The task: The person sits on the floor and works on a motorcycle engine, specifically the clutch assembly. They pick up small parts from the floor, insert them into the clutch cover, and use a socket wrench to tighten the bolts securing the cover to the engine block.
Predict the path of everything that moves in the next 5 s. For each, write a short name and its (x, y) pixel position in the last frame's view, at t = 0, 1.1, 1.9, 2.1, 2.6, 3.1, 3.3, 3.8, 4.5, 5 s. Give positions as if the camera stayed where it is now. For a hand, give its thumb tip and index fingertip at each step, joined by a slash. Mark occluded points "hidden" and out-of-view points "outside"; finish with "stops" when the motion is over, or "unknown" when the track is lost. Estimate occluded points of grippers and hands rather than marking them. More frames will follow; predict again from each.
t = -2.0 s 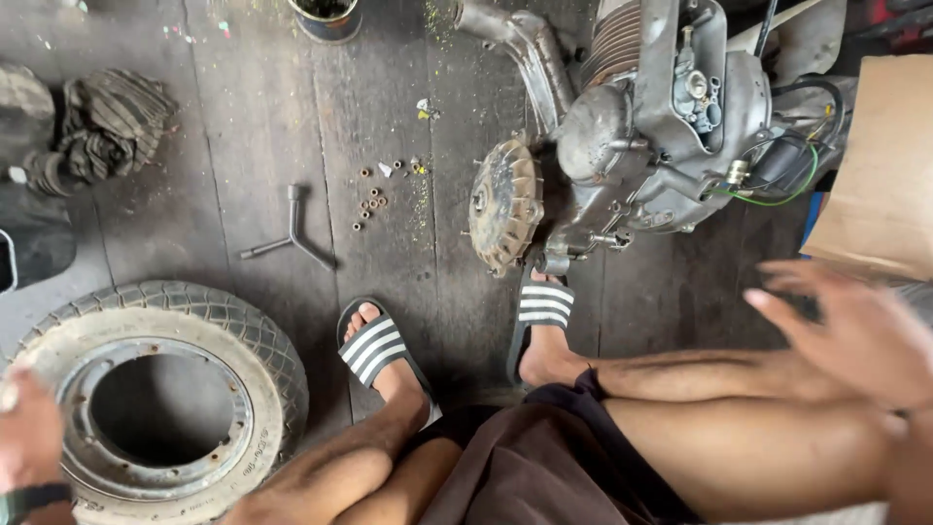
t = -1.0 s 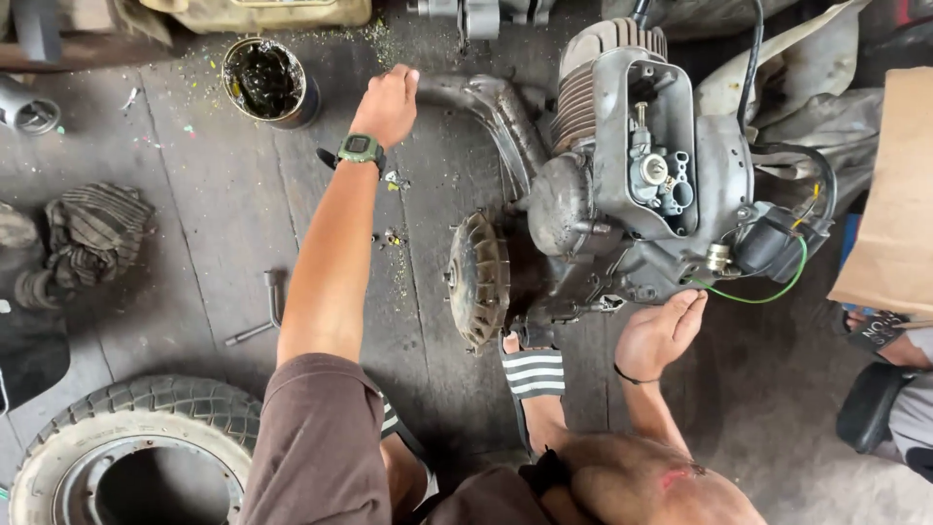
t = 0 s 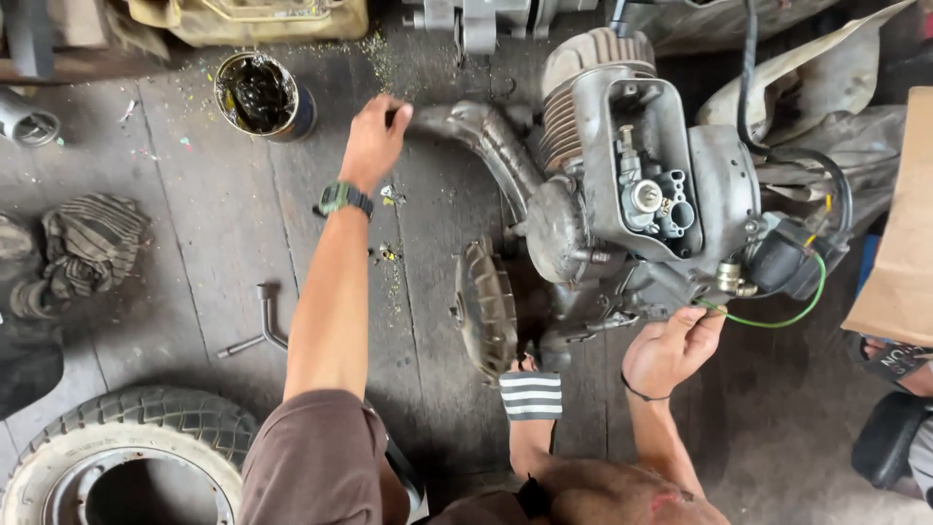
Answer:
grey metal scooter engine: (601, 219) (534, 285) (445, 207) (433, 190) (450, 179) (448, 182) (452, 190) (483, 215) (501, 229) (506, 229)
left hand: (404, 103)/(399, 107) (348, 337)/(354, 337) (360, 358)/(345, 346) (332, 335)/(315, 322) (326, 311)/(314, 305) (303, 318)/(293, 306) (314, 326)/(293, 315) (505, 333)/(467, 289) (534, 343)/(498, 303) (542, 350)/(502, 308)
right hand: (690, 304)/(691, 297) (681, 260)/(672, 243) (544, 71)/(538, 63) (542, 67)/(540, 73) (582, 77)/(578, 62) (596, 92)/(589, 82) (587, 93)/(581, 87) (626, 283)/(633, 264) (590, 357)/(599, 327) (601, 363)/(608, 335)

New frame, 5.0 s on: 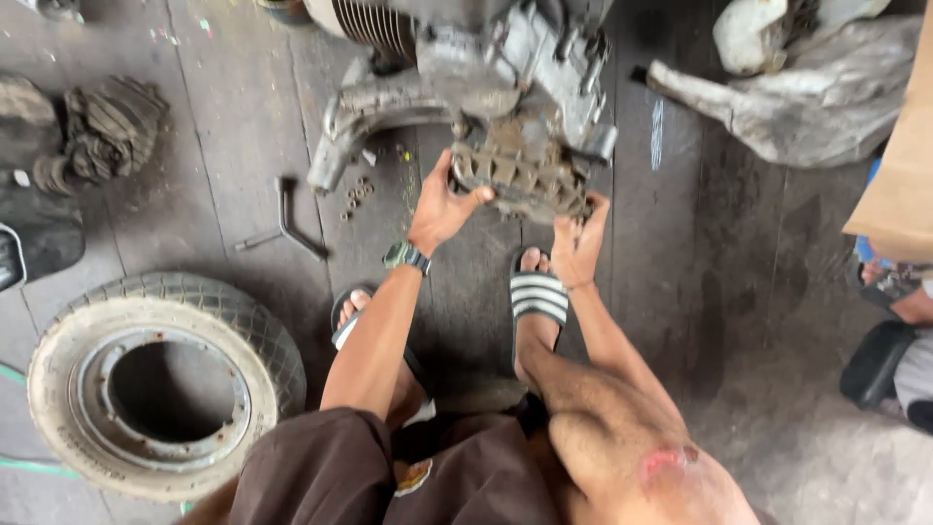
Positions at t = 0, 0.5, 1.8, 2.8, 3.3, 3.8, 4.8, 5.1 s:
grey metal scooter engine: (481, 58) (475, 50) (460, 80) (460, 80) (460, 80) (460, 80) (507, 66) (482, 94)
left hand: (503, 187)/(474, 148) (500, 190)/(470, 154) (405, 202)/(384, 167) (367, 226)/(346, 178) (356, 241)/(344, 198) (403, 176)/(412, 153) (490, 164)/(468, 149) (486, 193)/(467, 173)
right hand: (561, 209)/(580, 190) (558, 201)/(581, 182) (527, 242)/(550, 241) (366, 217)/(352, 178) (381, 197)/(363, 158) (445, 266)/(442, 248) (562, 226)/(584, 213) (557, 235)/(580, 219)

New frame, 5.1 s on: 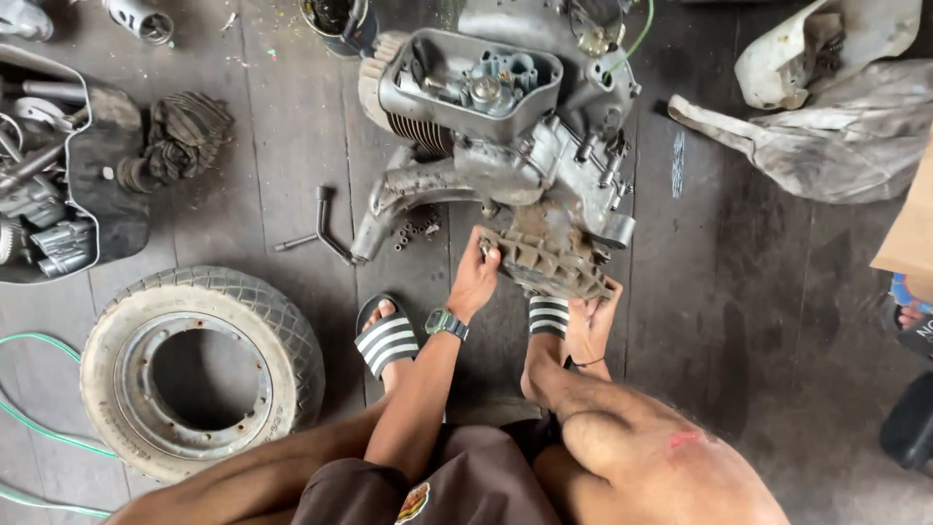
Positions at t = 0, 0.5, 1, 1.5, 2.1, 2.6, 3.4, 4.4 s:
grey metal scooter engine: (503, 150) (494, 105) (502, 71) (508, 76) (511, 91) (507, 88) (488, 123) (488, 123)
left hand: (501, 242)/(485, 221) (504, 203)/(496, 208) (516, 172)/(494, 173) (515, 163)/(494, 164) (513, 167)/(494, 171) (510, 171)/(491, 172) (444, 216)/(446, 204) (383, 229)/(375, 219)
right hand: (568, 288)/(592, 274) (576, 259)/(610, 256) (598, 207)/(625, 216) (610, 207)/(624, 205) (603, 210)/(621, 210) (601, 211)/(618, 210) (608, 240)/(617, 236) (628, 303)/(623, 294)

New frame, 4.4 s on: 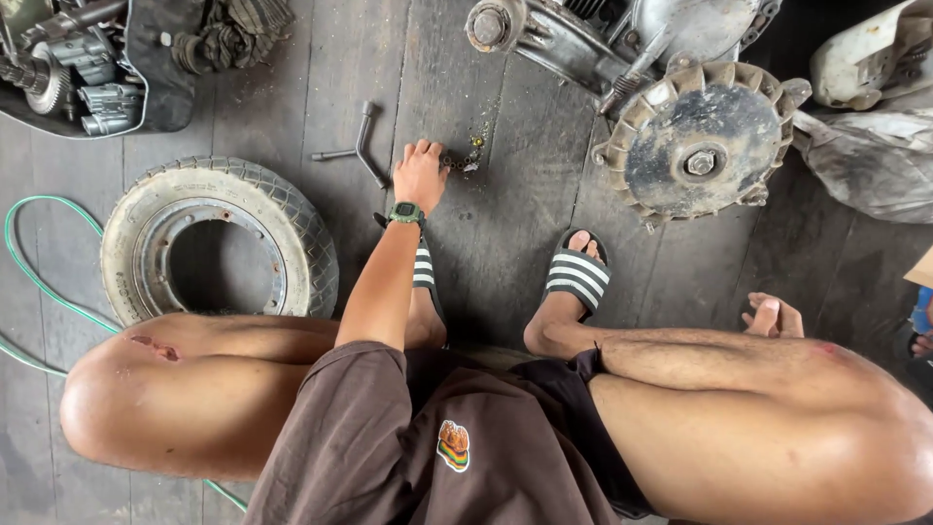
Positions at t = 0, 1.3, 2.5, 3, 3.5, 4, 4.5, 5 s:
left hand: (446, 171)/(438, 158) (433, 165)/(431, 164) (440, 168)/(434, 159) (430, 165)/(426, 162) (441, 163)/(441, 161) (483, 146)/(481, 147) (570, 180)/(558, 191) (566, 266)/(560, 269)
right hand: (760, 279)/(748, 271) (492, 137)/(485, 130) (488, 175)/(486, 167) (497, 173)/(498, 167) (491, 165)/(488, 152) (497, 170)/(497, 168) (595, 235)/(597, 227) (569, 303)/(574, 295)

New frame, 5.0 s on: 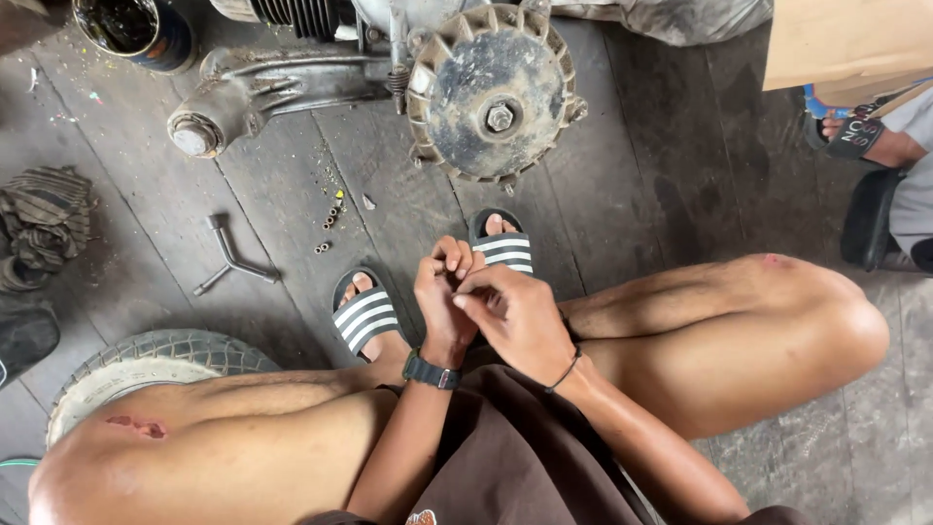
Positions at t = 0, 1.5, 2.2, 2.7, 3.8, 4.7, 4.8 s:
left hand: (451, 265)/(448, 270) (406, 161)/(417, 161) (370, 39)/(374, 37) (392, 28)/(395, 30) (401, 9)/(404, 17) (398, 10)/(400, 14) (401, 7)/(403, 9)
right hand: (464, 301)/(463, 291) (415, 159)/(414, 156) outside outside (568, 81)/(580, 74) (565, 75)/(571, 64) (565, 75)/(571, 65)

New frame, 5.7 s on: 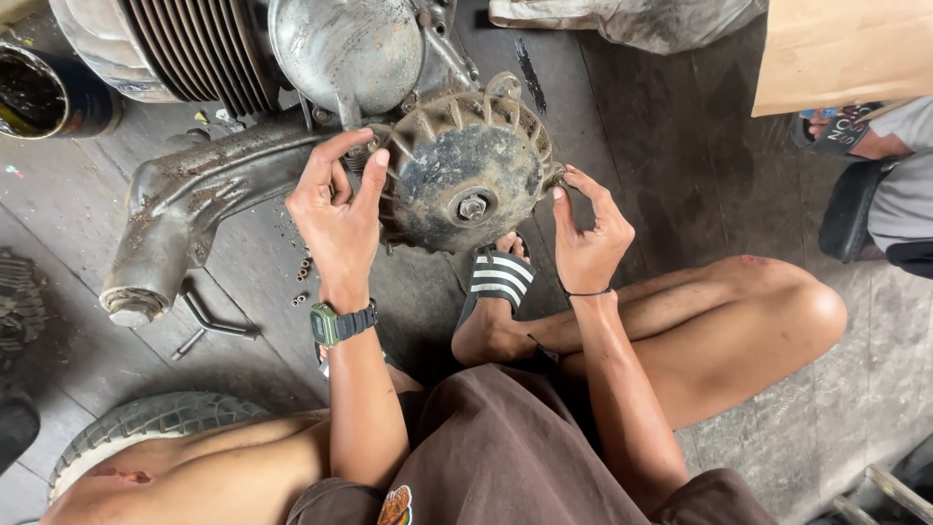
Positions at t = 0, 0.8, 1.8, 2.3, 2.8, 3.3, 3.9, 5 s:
left hand: (382, 149)/(369, 130) (382, 183)/(367, 173) (330, 186)/(308, 168) (399, 296)/(377, 246) (484, 327)/(470, 275) (474, 303)/(479, 279) (478, 274)/(480, 267) (377, 322)/(343, 291)
right hand: (560, 186)/(566, 176) (544, 172)/(562, 172) (549, 187)/(583, 166) (550, 245)/(562, 219) (493, 329)/(486, 324) (501, 285)/(498, 276) (500, 272)/(499, 259) (394, 311)/(389, 305)

